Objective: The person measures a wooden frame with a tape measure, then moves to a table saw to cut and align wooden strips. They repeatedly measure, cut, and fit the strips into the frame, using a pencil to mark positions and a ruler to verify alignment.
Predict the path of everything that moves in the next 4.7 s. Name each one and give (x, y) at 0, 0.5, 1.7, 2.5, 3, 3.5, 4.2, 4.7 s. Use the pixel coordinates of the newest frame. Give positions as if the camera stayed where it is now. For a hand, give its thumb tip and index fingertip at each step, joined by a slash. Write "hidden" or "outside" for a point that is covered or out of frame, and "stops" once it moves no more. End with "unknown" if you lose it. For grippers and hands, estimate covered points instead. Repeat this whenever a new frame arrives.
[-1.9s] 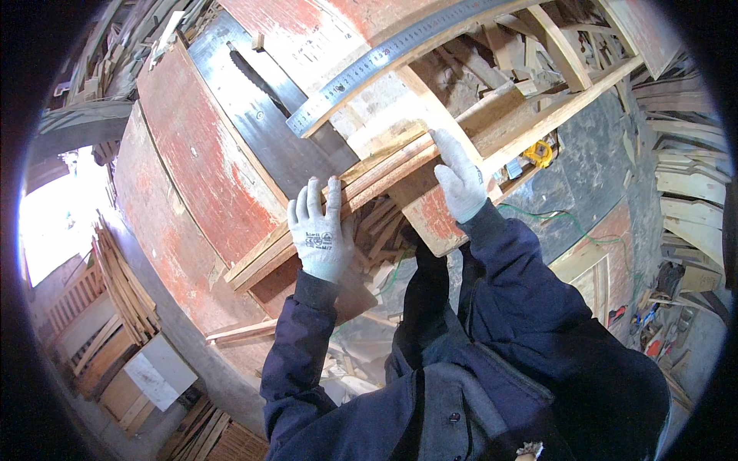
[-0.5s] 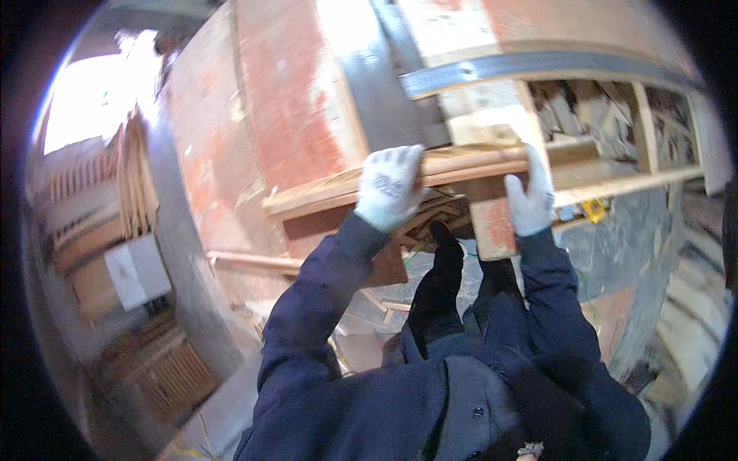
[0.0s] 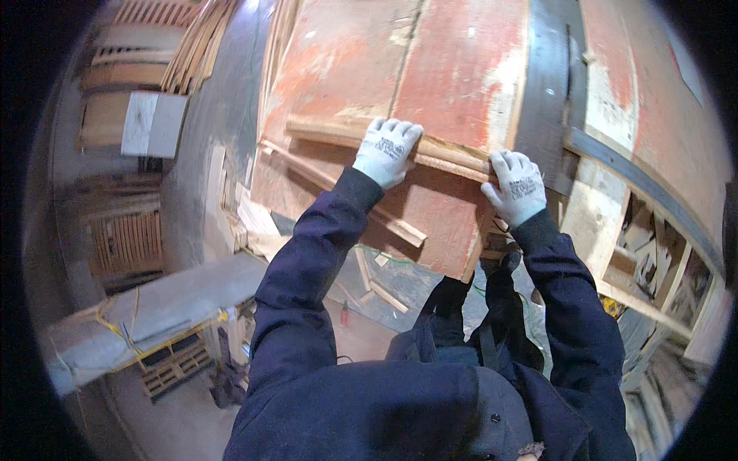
bundle of wooden strips: (420, 146) (363, 140) hidden hidden hidden (385, 145) stops
smooth pale wooden strip: hidden hidden (441, 229) (466, 221) (356, 261) (329, 356) (501, 145) (469, 116)
rough-edged wooden strip: (424, 138) hidden hidden hidden hidden hidden (349, 127) (346, 121)
left hand: (411, 163)/(421, 132) (404, 283)/(396, 270) (413, 270)/(416, 268) (456, 209)/(452, 208) (352, 259)/(353, 252) (284, 324)/(286, 313) (401, 172)/(390, 133) (391, 148)/(395, 129)
right hand: (488, 188)/(497, 157) (465, 208)/(456, 182) (501, 214)/(508, 189) (458, 225)/(461, 201) (450, 226)/(453, 199) (443, 313)/(431, 293) (554, 247)/(558, 218) (514, 196)/(517, 175)

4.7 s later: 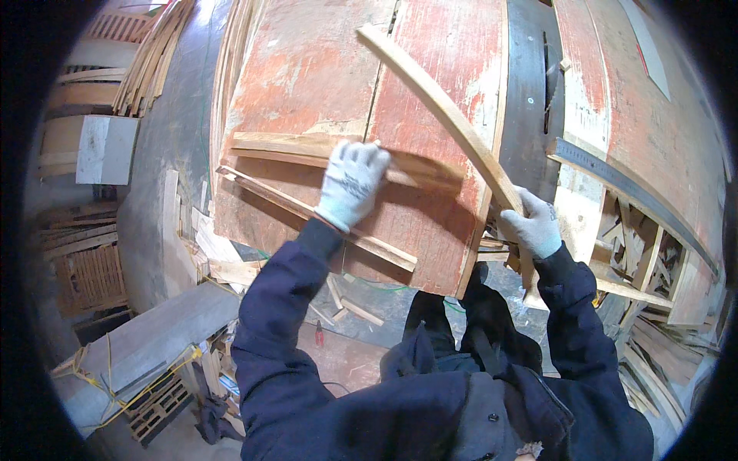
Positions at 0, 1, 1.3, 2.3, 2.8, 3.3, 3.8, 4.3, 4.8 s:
bundle of wooden strips: (317, 156) (390, 183) (393, 174) (338, 148) (401, 147) (343, 147) stops
smooth pale wooden strip: (464, 133) (399, 156) (389, 163) hidden hidden hidden hidden hidden hidden
rough-edged wooden strip: (323, 141) (332, 89) (332, 89) (555, 147) (489, 168) (492, 155) (494, 146) stops
left hand: (372, 168)/(378, 147) (456, 215)/(462, 198) (458, 217)/(467, 184) (404, 166)/(422, 136) (395, 166)/(416, 135) (405, 164)/(425, 134) (414, 162)/(428, 133) (407, 166)/(426, 135) (410, 167)/(425, 129)
right hand: (507, 210)/(506, 188) (468, 188)/(466, 175) (433, 108)/(429, 86) (543, 236)/(555, 211) (477, 255)/(486, 225) (473, 257)/(485, 229) (479, 258)/(494, 228) (475, 257)/(487, 227) (468, 258)/(480, 230)

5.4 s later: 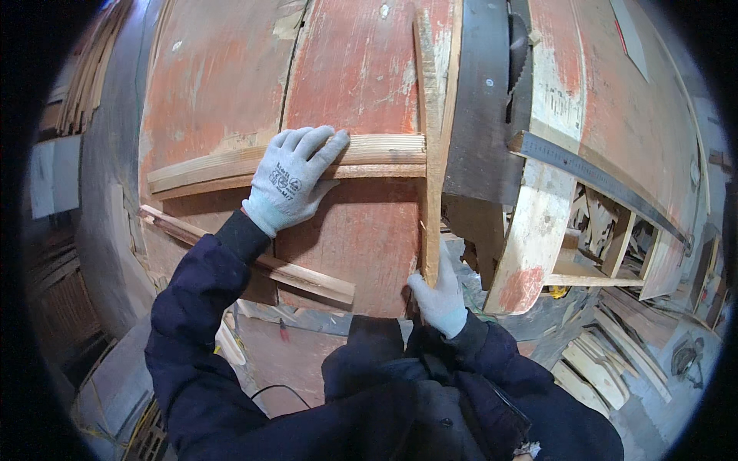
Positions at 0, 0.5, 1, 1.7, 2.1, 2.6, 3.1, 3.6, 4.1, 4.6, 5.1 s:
bundle of wooden strips: (256, 165) (289, 125) (525, 120) (569, 125) (601, 140) (598, 136) (602, 151) (601, 148) (597, 150) (597, 150) (554, 129)
rough-edged wooden strip: (434, 150) (424, 112) (329, 114) stops
left hand: (328, 181)/(344, 131) (282, 151)/(285, 96) (499, 131)/(549, 92) (584, 148)/(602, 124) (595, 151)/(608, 133) (599, 154)/(609, 140) (598, 160)/(607, 142) (600, 166)/(610, 144) (601, 165)/(610, 144) (596, 152)/(596, 134) (598, 149)/(594, 132)
right hand: (415, 277)/(435, 231) (422, 228)/(443, 190) (443, 278)/(443, 252) (606, 221)/(611, 209) (621, 162)/(626, 149) (611, 152)/(611, 144) (610, 152)/(612, 145) (613, 154)/(613, 149) (611, 155)/(613, 148) (611, 159)/(618, 148) (602, 156)/(615, 142)

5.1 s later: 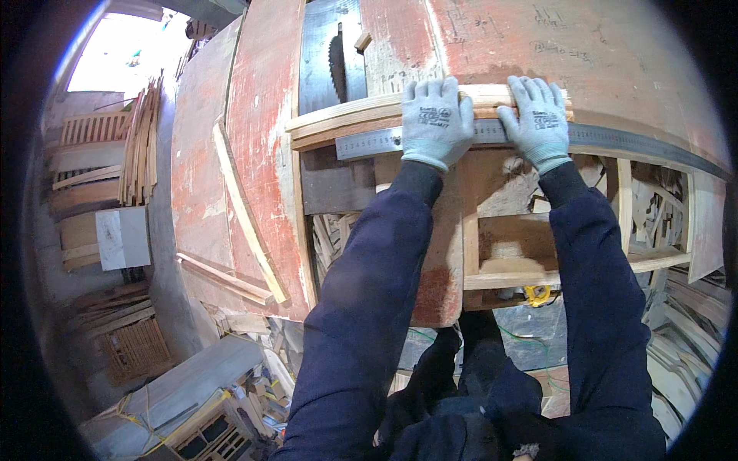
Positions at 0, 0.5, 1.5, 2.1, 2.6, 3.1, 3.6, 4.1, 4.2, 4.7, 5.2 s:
bundle of wooden strips: (398, 113) (401, 110) (425, 103) (427, 101) (429, 101) (391, 110) (394, 110) (393, 109) (395, 109) (388, 61) (452, 56)
sliding saw table with steel ruler fence: (489, 131) (489, 131) (489, 131) (489, 131) (489, 131) (489, 131) (485, 132) (487, 131) (483, 130) (472, 72) (472, 78)
left hand: (467, 100)/(454, 84) (466, 101)/(452, 84) (418, 296)/(427, 291) (418, 288)/(427, 282) (427, 321)/(431, 317) (468, 105)/(442, 80) (464, 105)/(441, 90) (460, 102)/(444, 93) (460, 101)/(443, 91) (450, 49)/(434, 47) (447, 54)/(434, 51)
right hand: (501, 105)/(514, 77) (499, 110)/(511, 80) (510, 104)/(517, 79) (511, 102)/(517, 77) (511, 103)/(516, 78) (513, 104)/(518, 79) (516, 107)/(518, 81) (516, 106)/(518, 83) (517, 105)/(518, 81) (501, 51)/(504, 36) (497, 44)/(509, 50)

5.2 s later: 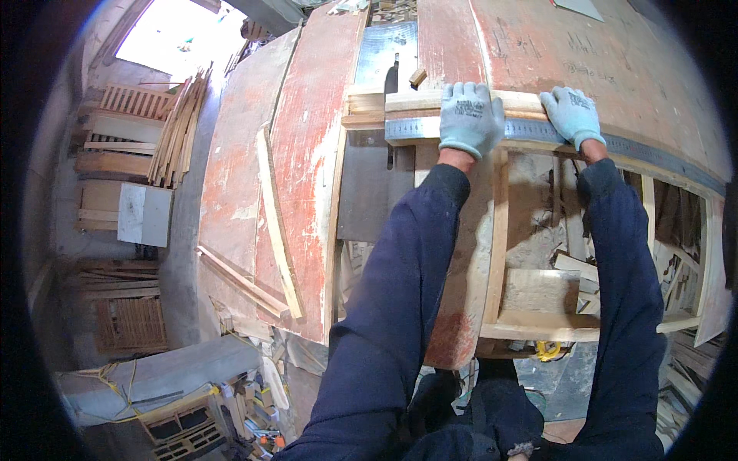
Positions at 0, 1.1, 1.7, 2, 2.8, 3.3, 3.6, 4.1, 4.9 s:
bundle of wooden strips: (502, 104) (463, 182) (467, 202) (464, 211) (456, 223) (454, 222) (452, 216) (445, 216) (447, 228)
rough-edged wooden strip: (273, 225) (273, 225) (273, 225) (273, 225) (273, 225) (273, 225) (278, 211) (218, 291) (244, 299)
sliding saw table with steel ruler fence: (519, 129) (517, 250) (513, 250) (500, 254) stops
small wooden offcut blocks: (363, 108) (369, 171) (356, 222) (358, 221) (367, 322) (246, 250) (238, 245) stops
left hand: (498, 102)/(486, 97) (353, 141)/(353, 145) (350, 245)/(343, 199) (341, 245)/(350, 196) (366, 352)/(332, 306) (253, 258)/(218, 249) (304, 260)/(276, 248) (252, 303)/(241, 304) (366, 230)/(359, 216)
right hand: (545, 97)/(555, 103) (570, 209)/(570, 207) (567, 206)/(570, 204) (568, 204)/(570, 202) (562, 212)/(568, 192) (561, 217)/(559, 186) (563, 220)/(558, 187) stops

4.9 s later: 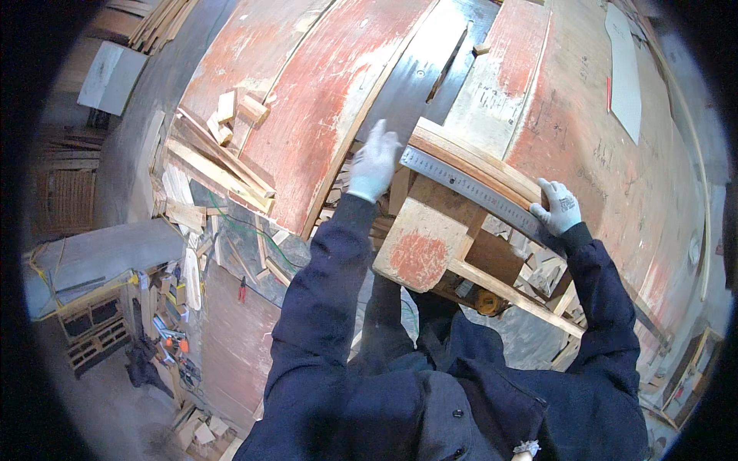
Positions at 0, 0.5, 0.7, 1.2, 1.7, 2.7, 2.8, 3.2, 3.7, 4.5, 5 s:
bundle of wooden strips: (484, 165) (492, 154) (478, 142) (276, 358) (352, 449) (334, 438) (334, 438) hidden hidden hidden hidden
left hand: (391, 139)/(382, 125) (393, 147)/(384, 133) (427, 231)/(419, 209) (334, 328)/(342, 312) (370, 418)/(375, 418) (350, 365)/(352, 361) (344, 363)/(343, 356) (333, 333)/(334, 329) (272, 294)/(273, 289) (254, 230)/(261, 227) (254, 161)/(253, 158)
right hand: (535, 207)/(541, 182) (538, 204)/(549, 179) (542, 191)/(548, 171) (352, 319)/(349, 305) (391, 377)/(393, 368) (406, 327)/(413, 317) (398, 319)/(403, 310) (383, 291)/(390, 285) (303, 269)/(312, 264) (175, 146)/(169, 132) (172, 151)/(170, 130)

